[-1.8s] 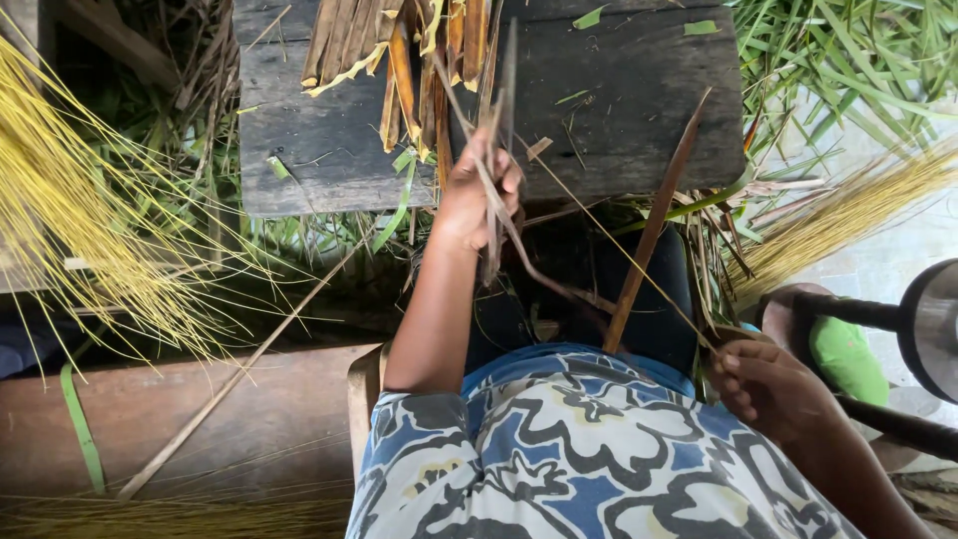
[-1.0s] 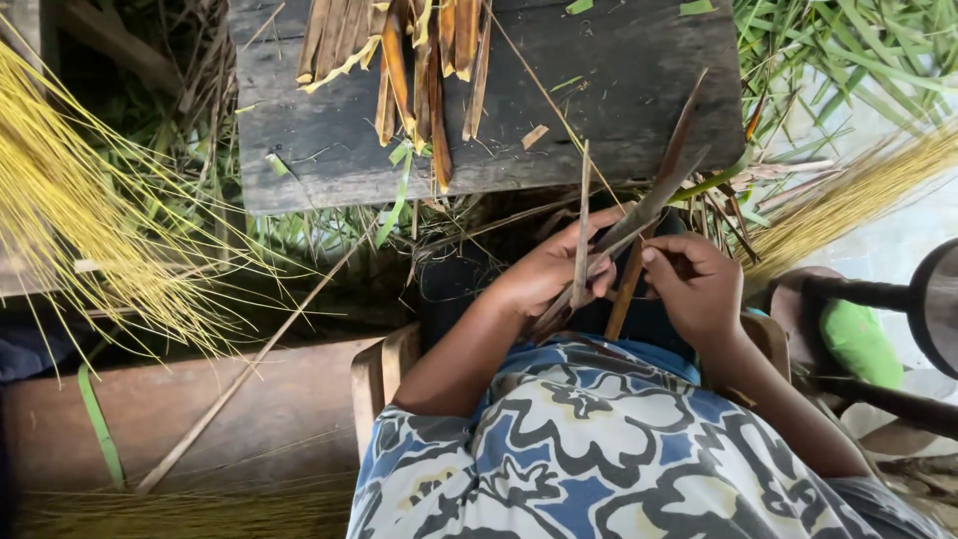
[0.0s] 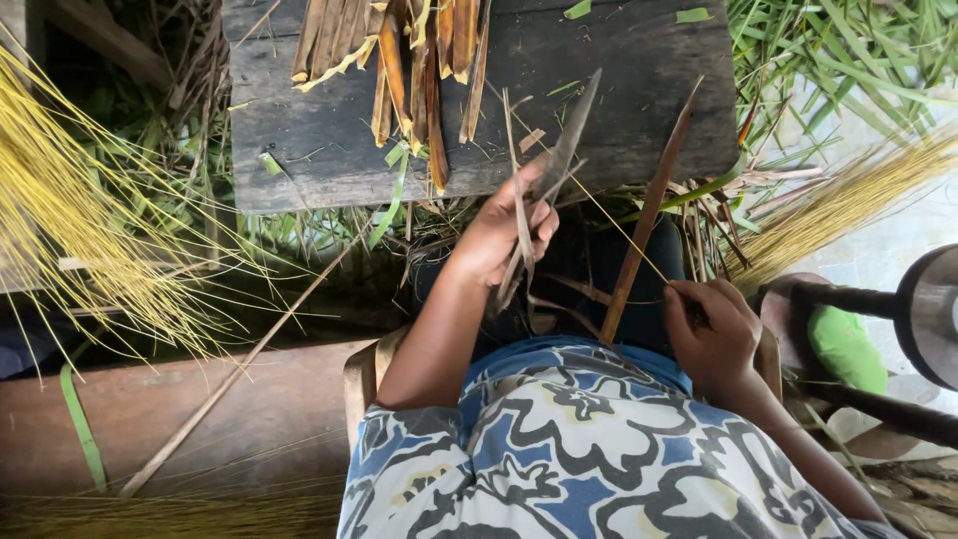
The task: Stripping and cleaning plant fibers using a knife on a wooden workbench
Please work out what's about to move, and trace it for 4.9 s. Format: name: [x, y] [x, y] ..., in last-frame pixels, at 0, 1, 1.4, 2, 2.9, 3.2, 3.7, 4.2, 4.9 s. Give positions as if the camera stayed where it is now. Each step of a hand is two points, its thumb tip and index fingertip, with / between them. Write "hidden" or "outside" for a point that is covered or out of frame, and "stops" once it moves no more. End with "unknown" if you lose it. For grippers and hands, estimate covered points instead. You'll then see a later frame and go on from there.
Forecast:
long metal knife: [551, 177] [628, 255] [594, 209] [628, 259] [580, 187] [599, 220] [586, 209] [618, 244] [570, 201]
thin yellow palm leaf midrib: [591, 199] [590, 143] [578, 162] [571, 171] [571, 159] [599, 137] [564, 153] [566, 145] [577, 162]
pale dried leaf strip: [522, 217] [600, 254] [563, 229] [590, 263] [550, 215] [570, 244] [557, 230] [580, 257] [537, 228]
left hand: [545, 206]/[546, 155] [612, 276]/[631, 225] [584, 241]/[595, 191] [604, 281]/[632, 237] [568, 218]/[574, 170] [584, 262]/[603, 192] [575, 241]/[587, 189] [594, 270]/[615, 228] [555, 233]/[563, 183]
right hand: [667, 287]/[670, 283] [654, 253]/[658, 245] [647, 252]/[644, 249] [642, 250]/[641, 261] [648, 270]/[642, 275] [646, 242]/[644, 239] [632, 242]/[627, 238] [631, 241]/[622, 235] [633, 257]/[629, 252]

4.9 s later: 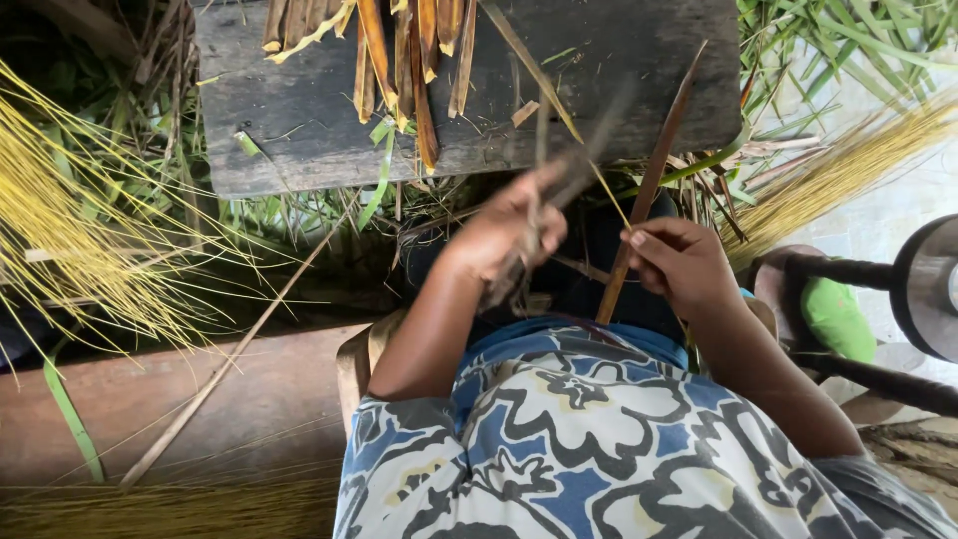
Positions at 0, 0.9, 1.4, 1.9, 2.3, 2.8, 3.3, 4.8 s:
long metal knife: [569, 180] [505, 147] [426, 277] [478, 334] [524, 329] [572, 284] [571, 237] [573, 207]
thin yellow palm leaf midrib: [576, 138] [575, 102] [574, 81] [560, 207] [486, 269] [573, 87] [431, 139] outside
pale dried leaf strip: [534, 210] [492, 190] [511, 208] [571, 245] hidden hidden hidden hidden
left hand: [554, 214]/[562, 161] [503, 191]/[500, 155] [486, 260]/[494, 266] [531, 306]/[533, 299] [572, 319]/[566, 303] [561, 307]/[564, 273] [563, 253]/[575, 223] [563, 225]/[579, 203]
right hand: [635, 238]/[630, 233] [693, 215]/[683, 216] [652, 236]/[643, 219] [622, 270]/[615, 263] [598, 292]/[597, 283] [639, 244]/[625, 246] [608, 271]/[598, 260] [612, 210]/[597, 206]

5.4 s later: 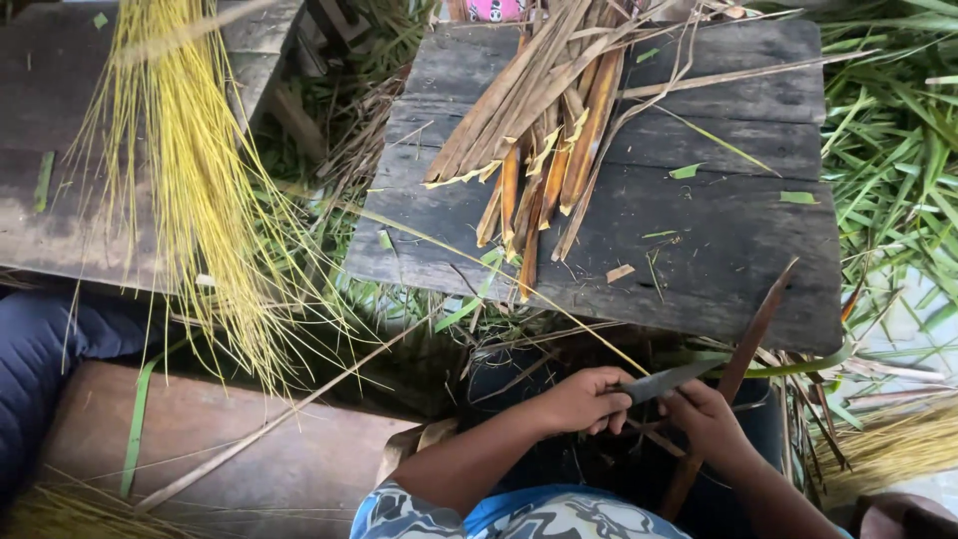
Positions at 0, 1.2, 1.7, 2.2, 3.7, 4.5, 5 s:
long metal knife: [641, 389] [674, 430] [699, 447] [692, 427] [574, 354] [642, 400] [697, 430]
thin yellow palm leaf midrib: [494, 269] [545, 205] [612, 294] [624, 296] [581, 341] [781, 433] [777, 450]
left hand: [627, 401]/[638, 398] [660, 445]/[686, 407] [683, 459]/[706, 417] [678, 440]/[688, 397] [572, 371]/[579, 331] [641, 414]/[645, 382] [699, 452]/[694, 390]
right hand: [664, 392]/[665, 410] [677, 421]/[674, 435] [700, 452]/[691, 465] [705, 440]/[693, 430] [677, 459]/[657, 450] [737, 420]/[735, 405] [734, 428]/[750, 426]

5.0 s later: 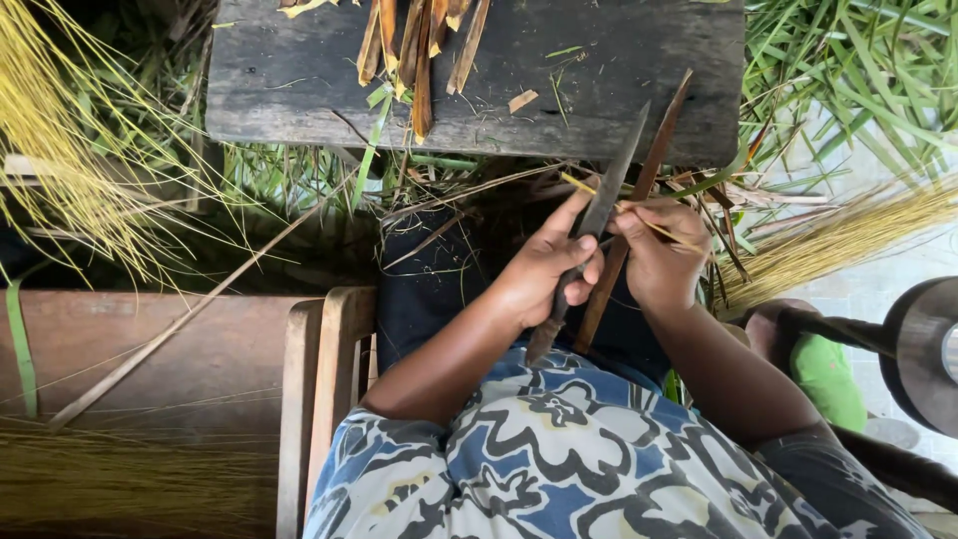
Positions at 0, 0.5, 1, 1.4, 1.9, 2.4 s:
long metal knife: [593, 225] [585, 226] [541, 204] [578, 226] [591, 252] [520, 204]
thin yellow palm leaf midrib: [666, 232] [664, 274] [684, 310] [689, 304] [686, 330] [677, 333]
left hand: [593, 241]/[592, 188] [581, 244]/[591, 192] [543, 217]/[544, 171] [573, 241]/[586, 188] [582, 272]/[608, 220] [528, 216]/[533, 169]
right hand: [629, 220]/[643, 214] [609, 230]/[625, 237] [601, 229]/[614, 244] [614, 233]/[627, 248] [608, 243]/[621, 253] [596, 244]/[607, 255]

